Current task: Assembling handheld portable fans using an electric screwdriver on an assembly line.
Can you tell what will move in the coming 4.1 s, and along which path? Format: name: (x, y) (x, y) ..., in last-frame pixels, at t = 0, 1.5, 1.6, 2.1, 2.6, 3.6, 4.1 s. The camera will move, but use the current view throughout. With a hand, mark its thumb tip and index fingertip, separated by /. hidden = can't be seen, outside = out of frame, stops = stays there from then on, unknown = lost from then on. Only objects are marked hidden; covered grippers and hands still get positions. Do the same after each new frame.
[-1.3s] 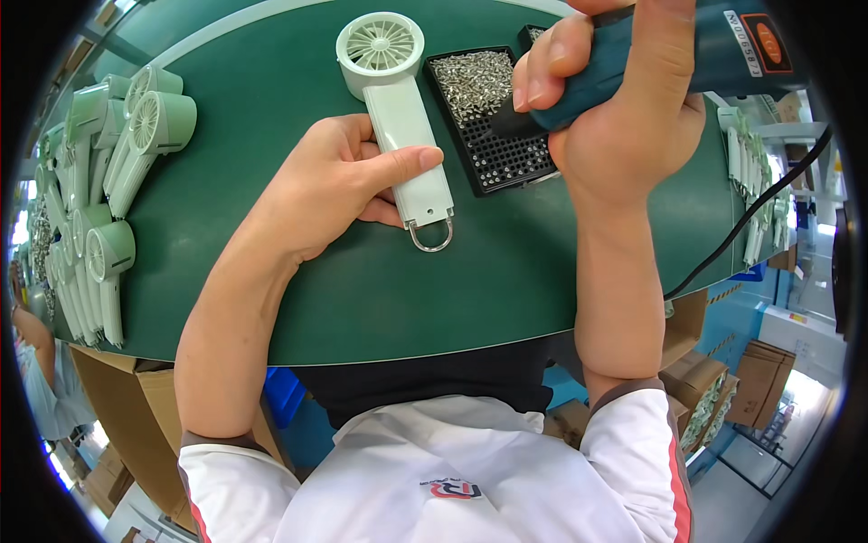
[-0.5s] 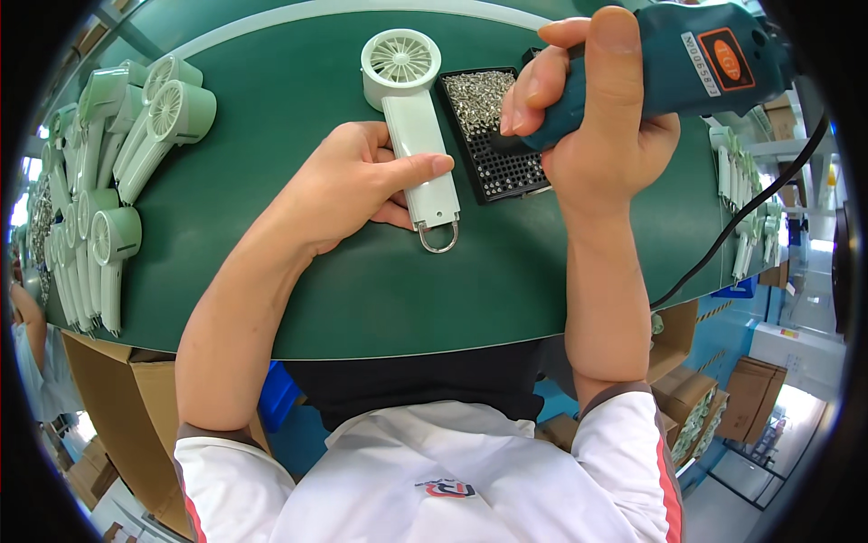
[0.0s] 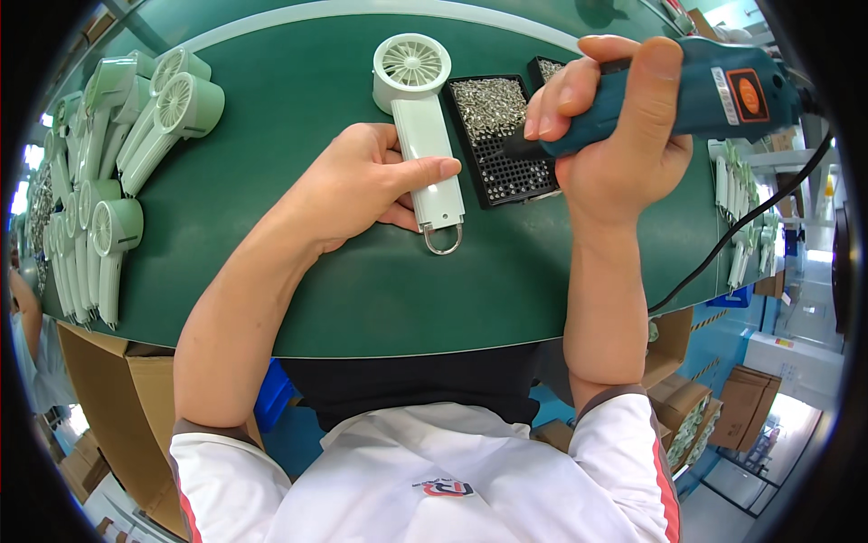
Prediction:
pale green handheld fan: (422, 132) (428, 132) (427, 132) (434, 127) (395, 187) (405, 243) (358, 215)
teal electric screwdriver: (658, 99) (636, 196) (624, 192) (694, 182) (563, 108) (462, 95) (406, 21)
left hand: (456, 163)/(438, 166) (461, 160)/(447, 166) (464, 164)/(451, 169) (473, 158)/(453, 163) (386, 249)/(359, 236) (364, 203)/(388, 94) (335, 186)/(366, 95)
right hand: (680, 62)/(583, 40) (759, 207)/(562, 109) (750, 209)/(551, 122) (790, 209)/(647, 55) (503, 125)/(510, 110) (453, 176)/(460, 179) (403, 111)/(426, 104)

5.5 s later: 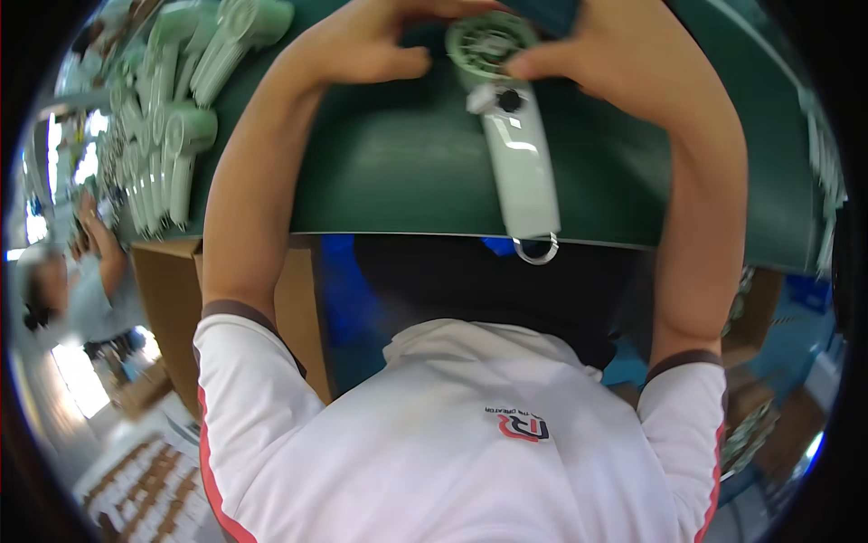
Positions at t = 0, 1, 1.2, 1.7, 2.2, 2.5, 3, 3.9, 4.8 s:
pale green handheld fan: (511, 126) (531, 122) (522, 123) (527, 129) (535, 135) (538, 137) (538, 136) (542, 137) (545, 137)
teal electric screwdriver: (549, 14) (584, 16) (555, 13) hidden hidden hidden hidden hidden hidden
left hand: (434, 57)/(500, 26) (498, 101)/(537, 30) (488, 103)/(530, 25) (494, 121)/(541, 40) (503, 122)/(548, 42) (507, 125)/(550, 43) (508, 126)/(549, 44) (514, 120)/(553, 43) (514, 123)/(557, 37)
right hand: (547, 66)/(584, 36) (563, 86)/(561, 19) (556, 81)/(553, 22) unknown

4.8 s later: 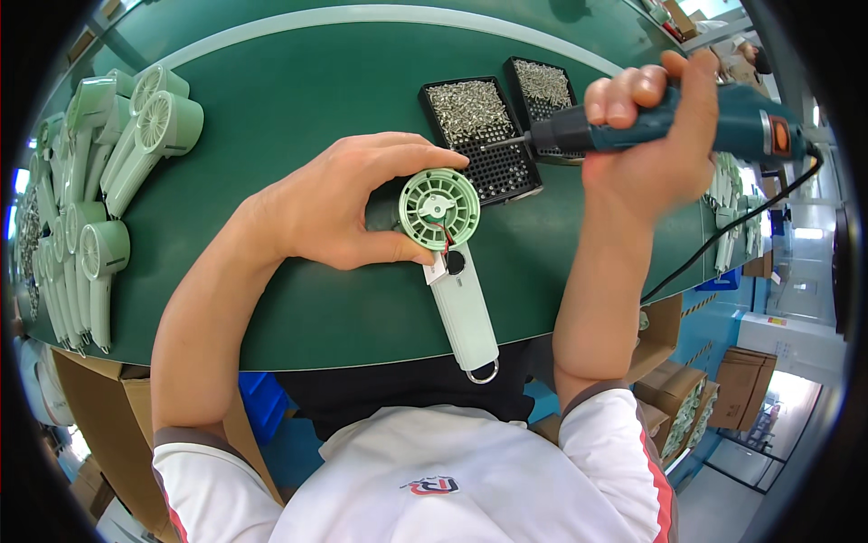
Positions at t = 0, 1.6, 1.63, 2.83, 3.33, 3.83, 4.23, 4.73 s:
teal electric screwdriver: (665, 122) (691, 174) (692, 174) (648, 141) (615, 122) (604, 149) (584, 131) (683, 85)
left hand: (424, 258)/(465, 167) (435, 186)/(440, 166) (434, 188)/(441, 166) (413, 244)/(460, 163) (413, 241)/(458, 163) (419, 246)/(469, 177) (416, 234)/(457, 167) (411, 239)/(463, 165)
right hand: (710, 74)/(667, 60) (764, 141)/(725, 83) (764, 143)/(727, 85) (640, 64)/(553, 48) (526, 34)/(474, 48) (424, 122)/(426, 146) (405, 124)/(423, 125) (672, 10)/(643, 23)

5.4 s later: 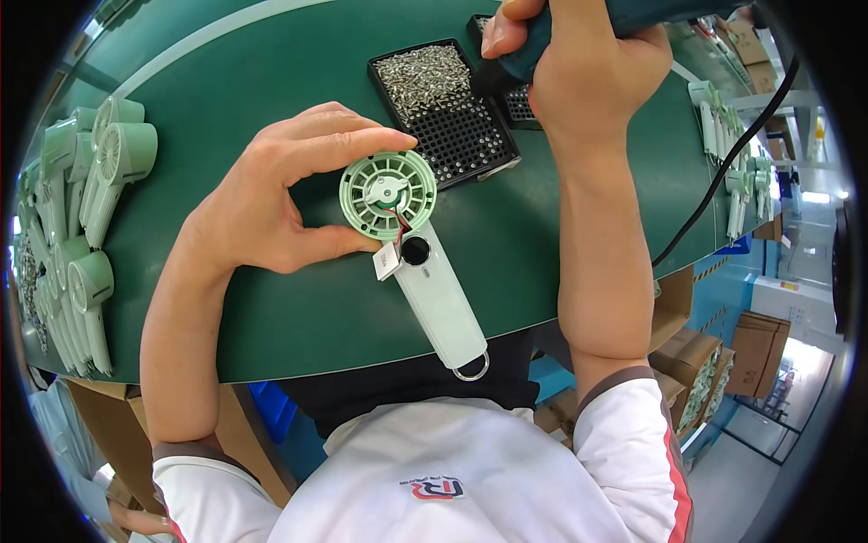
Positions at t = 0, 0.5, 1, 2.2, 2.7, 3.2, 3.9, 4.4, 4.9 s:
teal electric screwdriver: (604, 24) (596, 9) (620, 12) (690, 131) (672, 112) (597, 66) (727, 87) (639, 30) (631, 21)

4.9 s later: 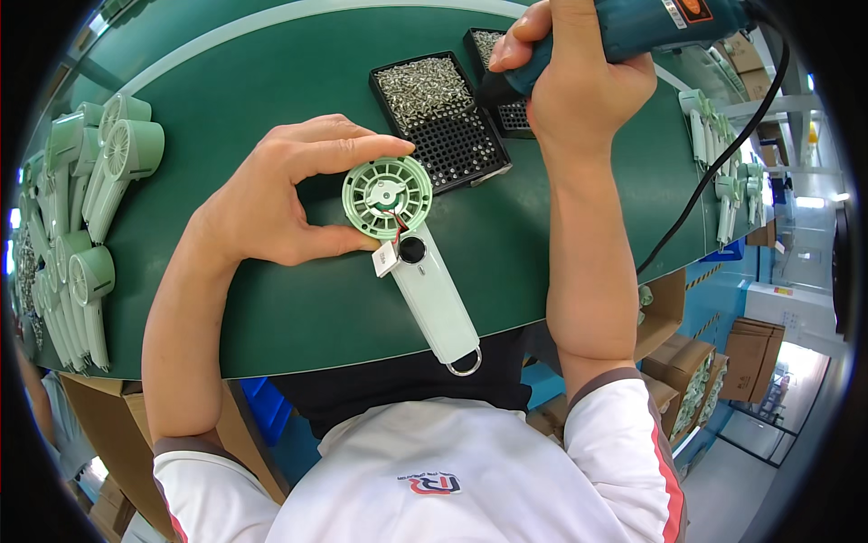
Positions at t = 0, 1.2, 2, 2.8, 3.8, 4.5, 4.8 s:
pale green handheld fan: hidden (419, 257) (420, 259) (422, 260) (411, 267) stops
teal electric screwdriver: (613, 35) (626, 20) (616, 63) (654, 101) (702, 157) (697, 152) (690, 132)
right hand: outside/(541, 8) outside outside (742, 36)/outside (786, 130)/outside (789, 129)/outside (769, 76)/outside

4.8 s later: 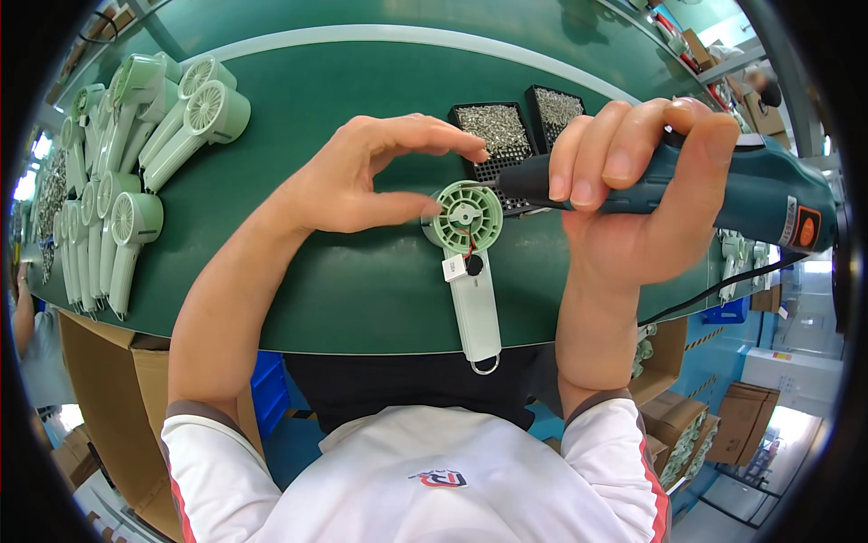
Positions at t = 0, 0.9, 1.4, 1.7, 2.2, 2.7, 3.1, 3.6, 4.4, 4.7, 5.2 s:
pale green handheld fan: (471, 273) (473, 271) (480, 261) (487, 264) (469, 265) (468, 255) (472, 260) (478, 247) (501, 232) (462, 236) (587, 239)
teal electric screwdriver: (685, 183) (657, 135) (601, 80) (581, 91) (554, 79) (706, 165) (627, 197) (625, 223) stops
left hand: (442, 217)/(477, 157) (436, 246)/(473, 172) (439, 242)/(470, 170) (456, 247)/(483, 176) (436, 245)/(465, 174) (430, 232)/(464, 170) (438, 237)/(467, 173) (441, 228)/(458, 167) (436, 218)/(462, 137) (435, 196)/(448, 126) (424, 207)/(412, 84)
right hand: (739, 148)/(675, 78) (630, 67)/(588, 49) (514, 46)/(501, 53) (521, 64)/(515, 79) (453, 77)/(464, 81) (677, 107)/(658, 126) (612, 217)/(635, 216) (583, 239)/(607, 211) (505, 286)/(544, 235) (481, 304)/(486, 279) (567, 287)/(633, 268)

